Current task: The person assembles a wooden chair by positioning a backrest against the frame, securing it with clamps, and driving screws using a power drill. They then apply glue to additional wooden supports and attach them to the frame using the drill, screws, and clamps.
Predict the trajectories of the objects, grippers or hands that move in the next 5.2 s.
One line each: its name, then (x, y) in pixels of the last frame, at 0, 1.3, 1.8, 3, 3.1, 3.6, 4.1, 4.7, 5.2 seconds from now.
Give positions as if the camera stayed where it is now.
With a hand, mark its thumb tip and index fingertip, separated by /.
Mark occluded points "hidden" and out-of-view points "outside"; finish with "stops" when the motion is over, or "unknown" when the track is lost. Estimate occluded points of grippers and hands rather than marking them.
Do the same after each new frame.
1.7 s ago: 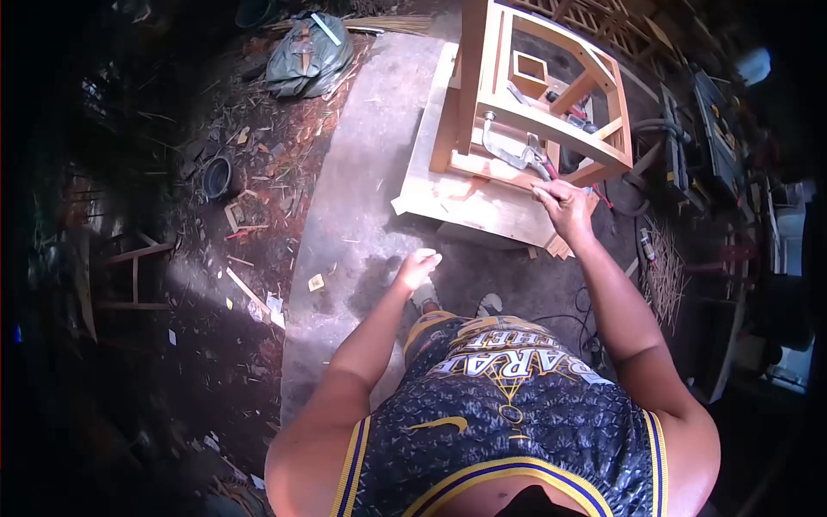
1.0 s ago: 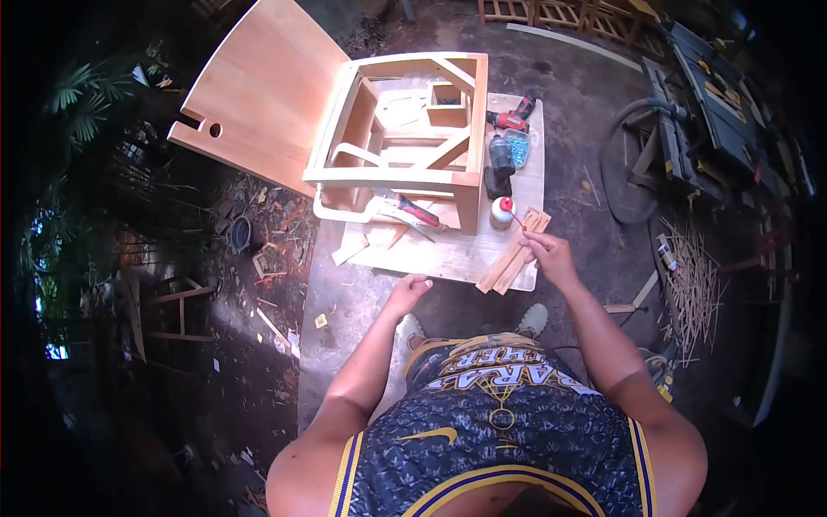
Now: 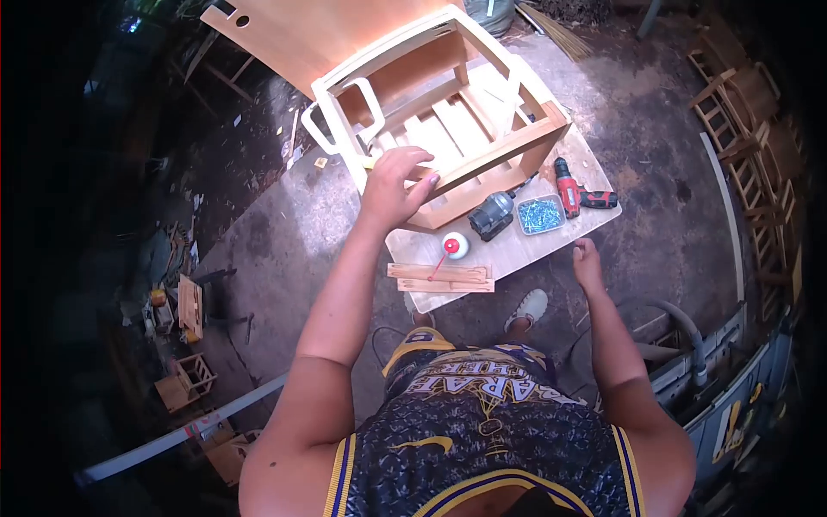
left hand: (433, 178)/(427, 160) (589, 96)/(569, 94) (428, 27)/(442, 37) (440, 25)/(450, 32) (439, 22)/(449, 29) (441, 25)/(452, 31) (440, 29)/(446, 35) stops
right hand: (576, 248)/(578, 241) (595, 56)/(594, 62) outside outside outside (475, 20)/(450, 11) (490, 22)/(467, 10) (548, 106)/(546, 97) (556, 94)/(556, 95)

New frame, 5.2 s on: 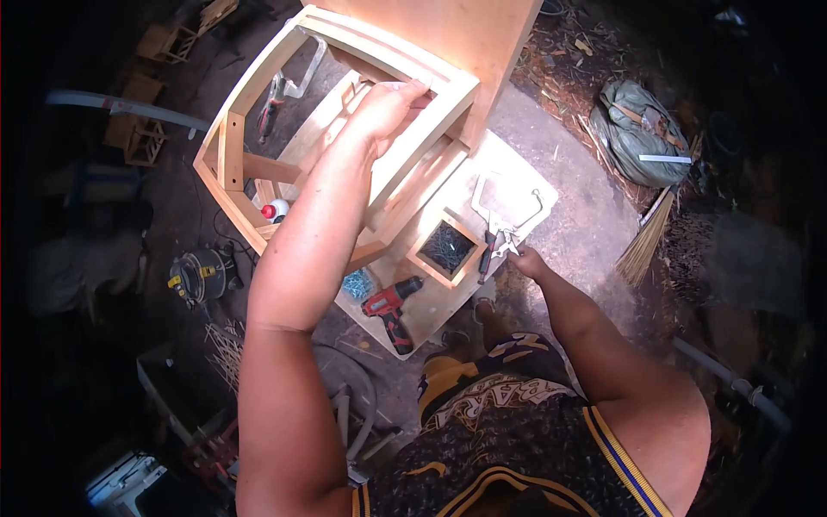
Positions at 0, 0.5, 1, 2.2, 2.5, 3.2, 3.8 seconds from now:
locking C-clamp with red and black handle: (501, 235) (564, 256) (488, 227) (481, 198) (478, 196) (467, 192) (460, 192)
left hand: (424, 82)/(436, 93) (427, 78)/(435, 93) (426, 80)/(434, 98) (427, 79)/(427, 105) (425, 79)/(419, 93) (426, 77)/(421, 84) (428, 78)/(417, 85)
right hand: (507, 257)/(513, 257) (560, 297)/(559, 285) (491, 260)/(489, 251) (462, 215)/(445, 204) (456, 208)/(436, 197) (447, 206)/(432, 199) (434, 194)/(425, 198)

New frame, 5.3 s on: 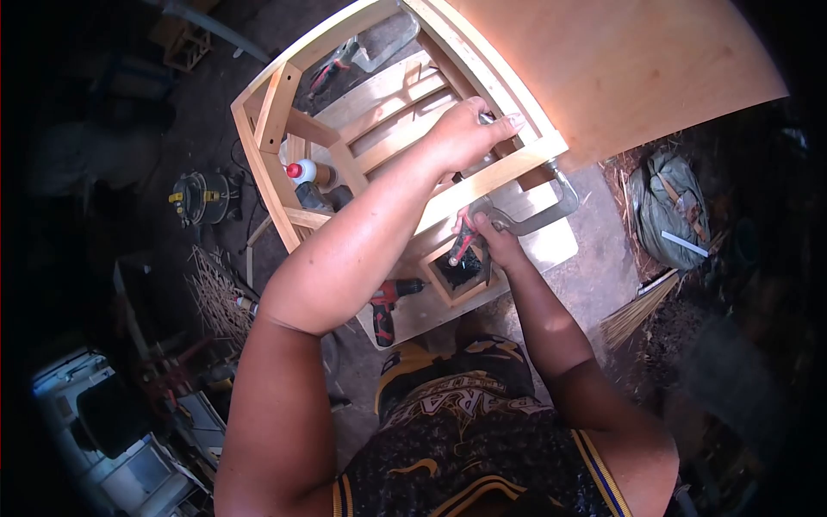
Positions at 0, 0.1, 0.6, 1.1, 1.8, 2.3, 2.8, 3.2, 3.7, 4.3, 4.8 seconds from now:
locking C-clamp with red and black handle: (491, 216) (492, 216) (499, 211) (506, 208) (504, 201) (502, 203) stops
left hand: (522, 128)/(499, 121) (524, 126)/(500, 119) (520, 122)/(509, 118) (515, 124)/(496, 116) (526, 128)/(509, 127) (546, 143)/(512, 132) (534, 139)/(508, 128) (541, 145)/(510, 137) (524, 136)/(480, 105) (499, 247)/(471, 210) (491, 235)/(469, 220)
right hand: (477, 213)/(463, 213) (486, 212)/(466, 210) (487, 204)/(470, 209) (488, 198)/(478, 202) (482, 201)/(476, 206) (482, 203)/(478, 210) (481, 204)/(477, 206) (481, 202)/(479, 210) (478, 201)/(476, 208) (477, 200)/(469, 202) (475, 197)/(471, 194)

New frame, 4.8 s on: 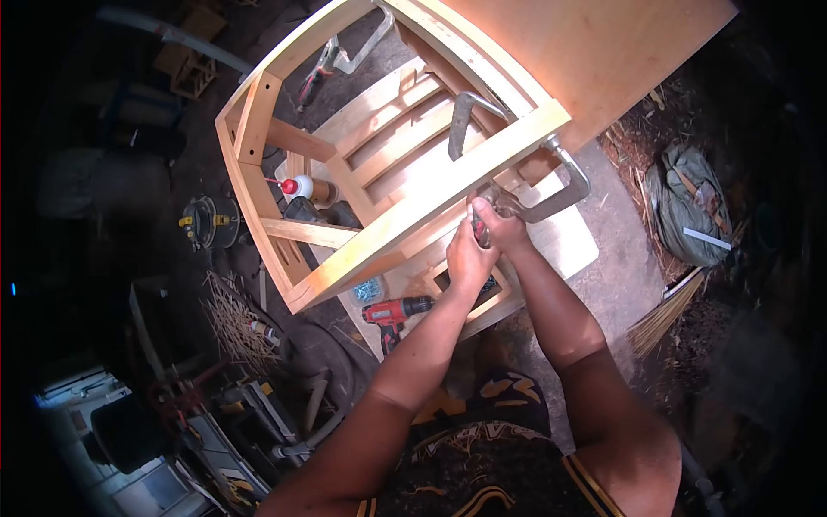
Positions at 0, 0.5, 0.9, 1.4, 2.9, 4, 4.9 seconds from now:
left hand: (499, 242)/(475, 226) (512, 218)/(511, 154) (543, 173)/(527, 110) (425, 292)/(414, 226) (234, 97)/(243, 66) (238, 97)/(237, 71) (249, 94)/(247, 75)
right hand: (476, 199)/(472, 195) (491, 229)/(501, 191) (520, 292)/(530, 266) (508, 303)/(506, 299) outside outside (414, 364)/(419, 362)

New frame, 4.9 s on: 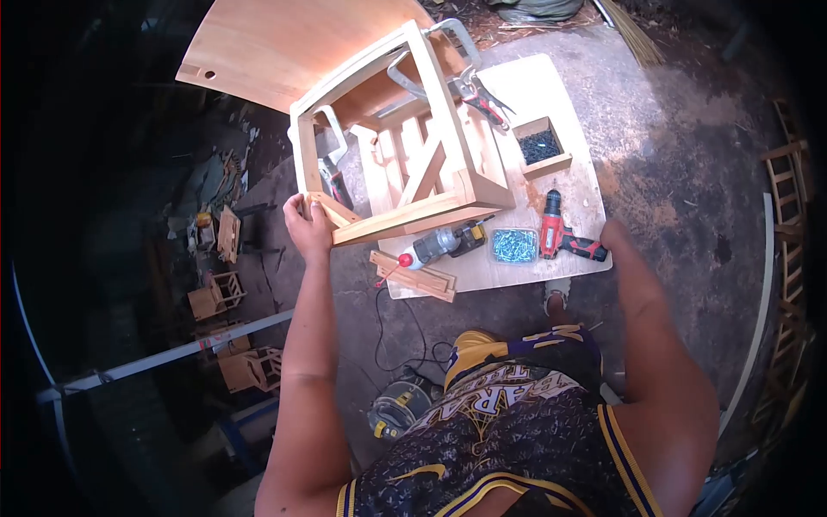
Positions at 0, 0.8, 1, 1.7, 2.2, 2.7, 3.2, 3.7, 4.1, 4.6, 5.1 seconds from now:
gray and yellow Lotus impact driver with long bit: hidden hidden hidden hidden hidden hidden hidden outside outside outside (252, 393)
small screws: hidden hidden hidden hidden hidden hidden (479, 283) (492, 318) (506, 362) (530, 444) (241, 204)
left hand: (313, 202)/(300, 198) (310, 187)/(294, 174) (306, 140)/(286, 124) (302, 138)/(295, 128) (321, 175)/(313, 159) (323, 206)/(313, 190) (332, 251)/(320, 234) (474, 443)/(475, 439) (567, 447)/(575, 437) (530, 451)/(550, 447) (238, 207)/(240, 195)
right hand: (607, 237)/(608, 234) (566, 143)/(576, 165) (437, 90)/(446, 61) (369, 104)/(373, 96) (512, 252)/(515, 245) (508, 247)/(512, 246) (475, 282)/(476, 285) (503, 505)/(533, 509) outside outside (336, 312)/(338, 294)

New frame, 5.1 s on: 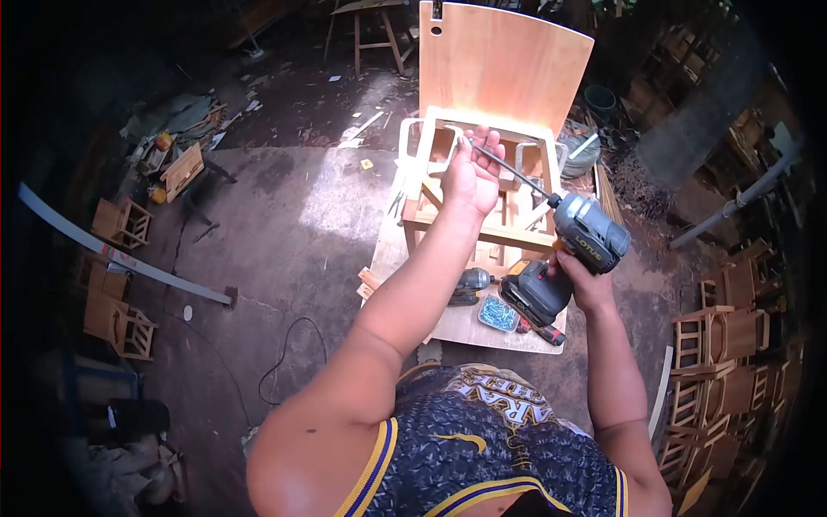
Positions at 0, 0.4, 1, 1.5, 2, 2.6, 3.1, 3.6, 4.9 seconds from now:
gray and yellow Lotus impact driver with long bit: (569, 262) (599, 212) (568, 191) (533, 161) (525, 157) (525, 155) (523, 152) stops
small screws: (463, 138) (467, 139) (461, 132) (455, 127) (450, 127) (449, 127) (449, 128) (449, 127) (450, 119)
left hand: (458, 137)/(470, 133) (465, 133)/(471, 127) (457, 129)/(465, 126) (459, 125)/(466, 126) (451, 125)/(458, 131) (450, 126)/(457, 130) (451, 126)/(453, 127) (451, 126)/(453, 128) (418, 105)/(412, 104)
right hand: (558, 255)/(559, 245) (577, 203)/(567, 198) (559, 185)/(544, 181) (532, 148)/(522, 157) (524, 147)/(513, 155) (524, 147)/(513, 155) (525, 145)/(514, 154) (524, 144)/(514, 153) (513, 150)/(504, 155)

